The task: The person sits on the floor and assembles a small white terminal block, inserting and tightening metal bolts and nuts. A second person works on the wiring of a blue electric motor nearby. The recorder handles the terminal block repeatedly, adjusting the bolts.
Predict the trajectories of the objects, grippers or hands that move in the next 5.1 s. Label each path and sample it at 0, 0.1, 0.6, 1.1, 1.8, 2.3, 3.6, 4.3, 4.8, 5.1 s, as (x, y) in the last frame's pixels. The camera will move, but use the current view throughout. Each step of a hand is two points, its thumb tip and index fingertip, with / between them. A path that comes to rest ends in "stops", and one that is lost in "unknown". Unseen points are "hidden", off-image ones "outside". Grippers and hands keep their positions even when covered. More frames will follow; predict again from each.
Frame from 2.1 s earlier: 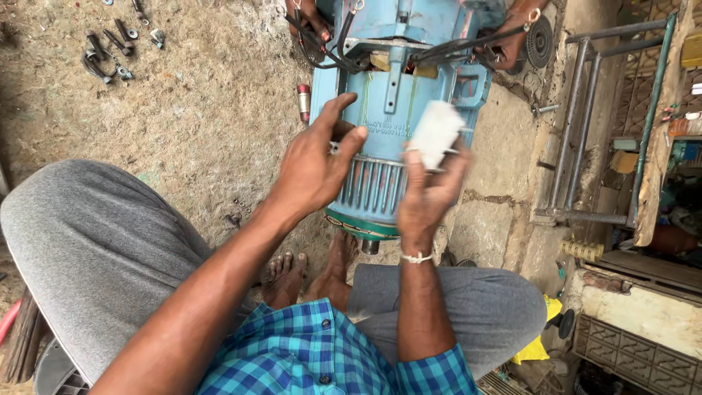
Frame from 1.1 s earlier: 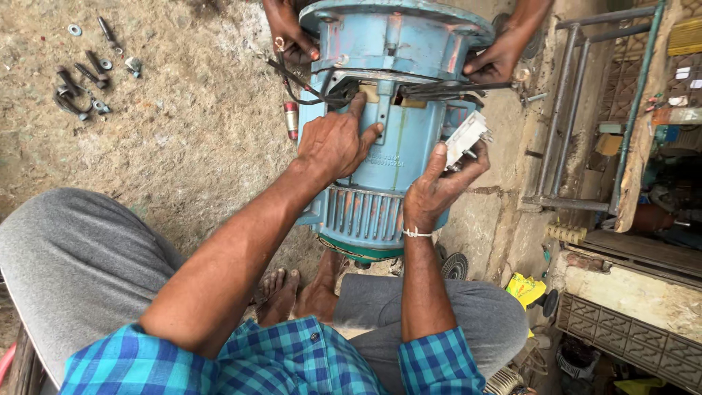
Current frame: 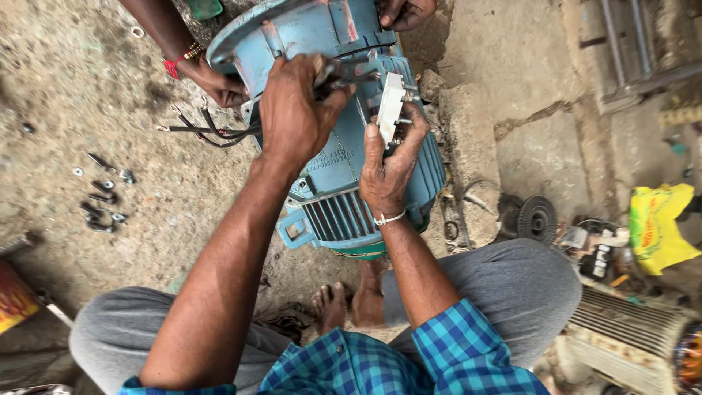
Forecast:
white terminal block with bolts: (392, 110) (392, 109) (389, 114) (387, 111) (196, 290) (205, 296) (247, 255) (240, 248) (241, 239) (237, 233)
black wire bundle with ring lugs: (342, 75) (306, 84) (311, 132) (328, 117) (339, 102) stops
left hand: (346, 89)/(326, 62) (327, 90)/(313, 88) (317, 141)/(310, 118) (353, 112)/(329, 86) (146, 318)/(195, 267) (167, 310)/(193, 272) (223, 248)/(241, 237) (210, 242)/(240, 236) (211, 237)/(232, 229) (208, 234)/(225, 234)
right hand: (372, 126)/(404, 102) (374, 128)/(402, 104) (373, 132)/(402, 108) (369, 130)/(401, 111) (206, 314)/(194, 275) (203, 303)/(206, 275) (242, 261)/(244, 239) (235, 249)/(242, 241) (240, 237)/(236, 223) (243, 227)/(237, 213)

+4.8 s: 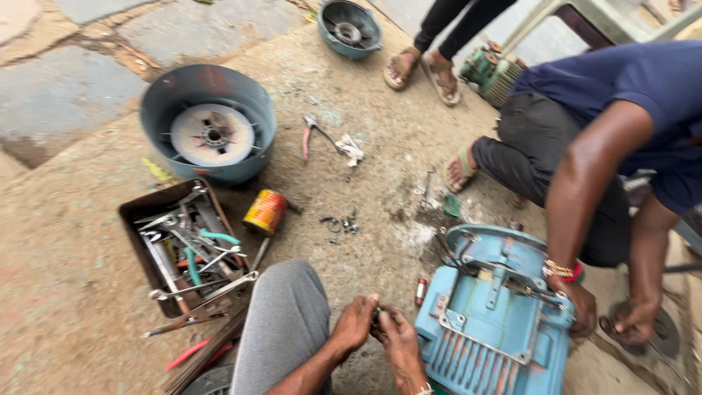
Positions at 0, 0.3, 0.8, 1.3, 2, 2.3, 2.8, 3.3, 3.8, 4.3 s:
white terminal block with bolts: (376, 318) (374, 314) (372, 321) (373, 324) (364, 324) (358, 331) (353, 331) (355, 337) stops
left hand: (374, 297)/(371, 309) (374, 295)/(362, 307) (370, 299)/(365, 308) (371, 301)/(365, 312) (361, 302)/(356, 309) (357, 302)/(352, 319) (357, 306)/(347, 315) (362, 312)/(348, 320) (356, 307)/(345, 328) (363, 313)/(347, 315)
right hand: (381, 316)/(379, 308) (381, 315)/(379, 305) (378, 317)/(373, 308) (381, 316)/(372, 313) (375, 321)/(369, 312) (371, 319)/(365, 326) (365, 327)/(364, 325) (363, 341)/(368, 337) (363, 329)/(358, 335) (362, 336)/(362, 332)

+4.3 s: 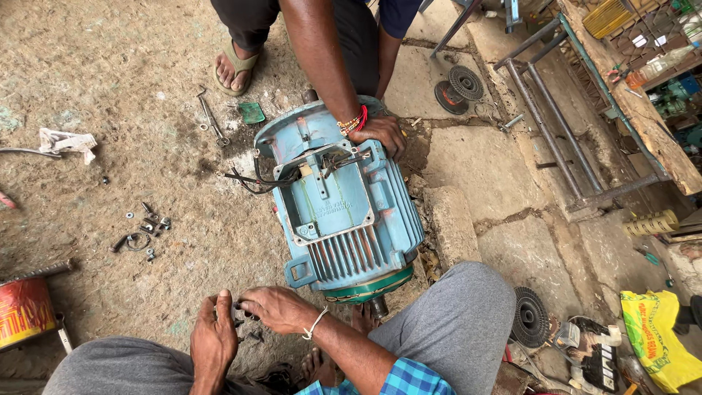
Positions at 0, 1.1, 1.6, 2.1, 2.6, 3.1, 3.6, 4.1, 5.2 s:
white terminal block with bolts: (238, 314) (234, 311) (237, 302) (239, 301) (243, 306) (244, 311) (224, 312) (223, 310) hidden
left hand: (224, 292)/(220, 300) (217, 290)/(230, 307) (218, 282)/(217, 291) (216, 281)/(223, 288) (220, 288)/(233, 297) (222, 288)/(224, 292) (190, 295)/(219, 297) (187, 294)/(216, 291) (173, 272)/(201, 272)
right hand: (241, 308)/(243, 301) (243, 304)/(244, 295) (240, 292)/(243, 287) (240, 293)/(242, 288) (256, 283)/(247, 282) (244, 300)/(243, 298) (259, 312)/(253, 312) (254, 299)/(255, 296) unknown

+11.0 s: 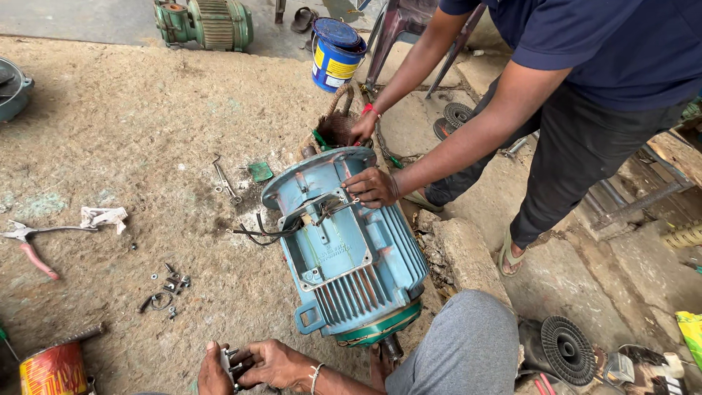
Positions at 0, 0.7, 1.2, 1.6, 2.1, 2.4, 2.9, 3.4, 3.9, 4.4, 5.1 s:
white terminal block with bolts: (230, 368) (236, 360) (235, 358) (247, 366) (245, 369) (243, 368) (236, 371) (240, 375) (246, 376) (243, 368) (254, 359)
left hand: (210, 332)/(230, 335) (210, 327)/(232, 330) (214, 333)/(234, 340) (215, 347)/(249, 340) (217, 348)/(248, 345) (215, 348)/(245, 350) (213, 354)/(237, 366) (222, 347)/(238, 357) (226, 346)/(240, 362) (227, 346)/(242, 357) (236, 337)/(250, 349)
right hand: (234, 374)/(226, 364) (239, 355)/(247, 367) (241, 363)/(243, 356) (252, 345)/(254, 346) (252, 353)/(251, 346) (255, 348)/(246, 343) (255, 356)/(241, 351) (242, 368)/(242, 358) (245, 362)/(244, 358) (249, 362)/(245, 356) (259, 344)/(254, 343)

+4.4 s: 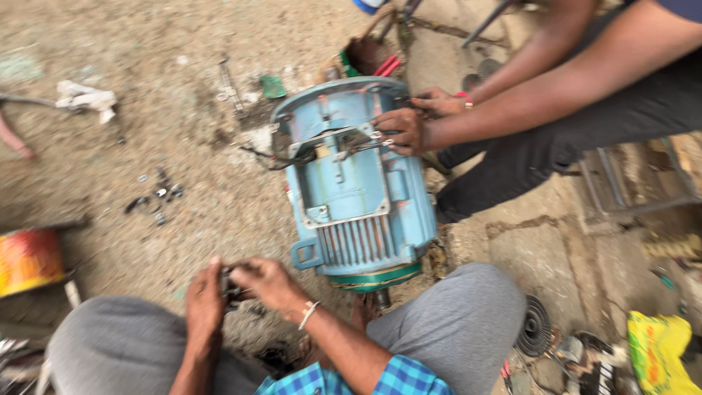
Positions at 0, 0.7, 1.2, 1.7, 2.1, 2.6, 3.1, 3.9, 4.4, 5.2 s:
white terminal block with bolts: (228, 286) (241, 280) (244, 283) (228, 282) (223, 283) (210, 282) (210, 281) (208, 286) (215, 286) (224, 284)
left hand: (214, 262)/(228, 275) (225, 255)/(237, 269) (228, 255)/(240, 272) (207, 255)/(230, 273) (200, 257)/(221, 272) (175, 265)/(214, 259) (169, 268)/(213, 259) (172, 268)/(202, 266) (182, 265)/(207, 269) (195, 260)/(212, 266)
right hand: (236, 281)/(232, 274) (248, 267)/(242, 264) (245, 274)/(246, 272) (236, 297)/(247, 307) (232, 300)/(233, 292) (221, 306)/(227, 285) (225, 303)/(224, 282) (229, 301)/(226, 285) (229, 293)/(229, 282) (236, 284)/(245, 282)

